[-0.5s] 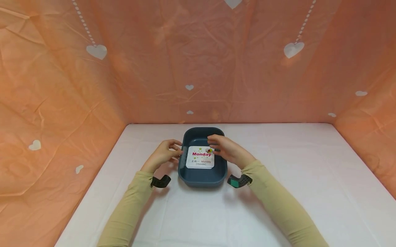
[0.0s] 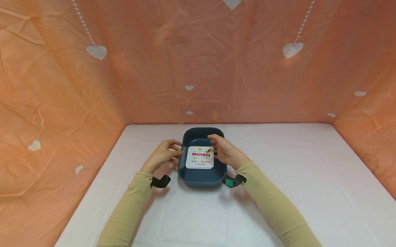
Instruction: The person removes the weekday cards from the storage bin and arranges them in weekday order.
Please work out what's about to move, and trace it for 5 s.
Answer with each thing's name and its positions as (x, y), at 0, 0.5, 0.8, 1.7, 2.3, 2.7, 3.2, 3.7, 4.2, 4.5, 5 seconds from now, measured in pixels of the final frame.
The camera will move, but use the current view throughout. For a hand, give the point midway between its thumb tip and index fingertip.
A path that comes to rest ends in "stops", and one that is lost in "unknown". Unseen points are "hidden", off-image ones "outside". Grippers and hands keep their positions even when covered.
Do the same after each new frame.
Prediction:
right hand: (207, 139) (209, 141) (209, 141) (207, 141) (206, 140) (205, 143) (204, 146) (203, 147) (206, 144) (208, 144) (211, 145)

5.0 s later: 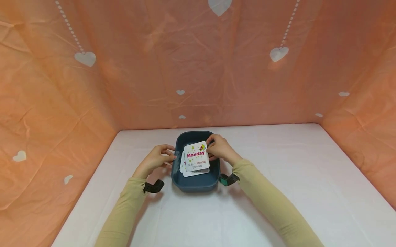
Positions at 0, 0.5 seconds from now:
white Monday card: (197, 156) (205, 143)
right hand: (204, 148) (215, 136)

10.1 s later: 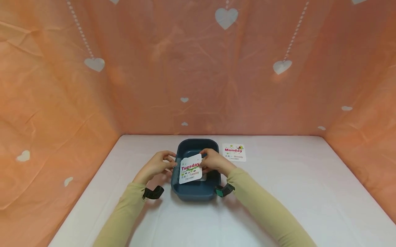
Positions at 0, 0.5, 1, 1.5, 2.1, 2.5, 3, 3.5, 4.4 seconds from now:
white Tuesday card: (191, 169) (193, 163) (207, 156) (226, 150) (247, 146) (253, 146) (258, 149) stops
right hand: (196, 160) (201, 156) (215, 151) (233, 147) (255, 144) (262, 144) (267, 147) (269, 149) (267, 152)

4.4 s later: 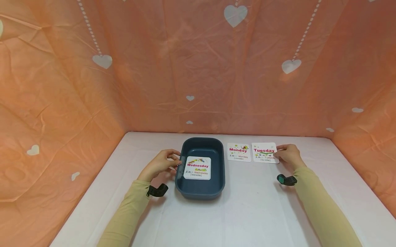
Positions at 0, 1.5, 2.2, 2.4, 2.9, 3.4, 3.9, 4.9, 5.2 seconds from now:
right hand: (273, 153) (273, 155) (273, 154) (274, 153) (266, 143) (249, 134) (231, 133) (206, 142) (204, 146)

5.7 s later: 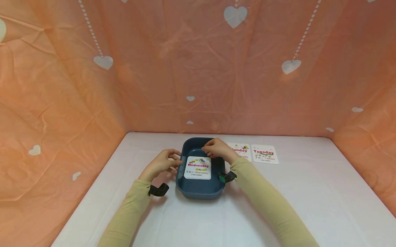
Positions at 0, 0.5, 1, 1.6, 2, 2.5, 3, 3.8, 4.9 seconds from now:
white Wednesday card: (197, 167) (197, 167) (197, 167) (197, 167) (198, 167) (197, 168) (197, 166) (197, 163) (207, 149)
right hand: (200, 149) (198, 152) (197, 154) (201, 157) (201, 159) (201, 160) (201, 158) (201, 155) (213, 140)

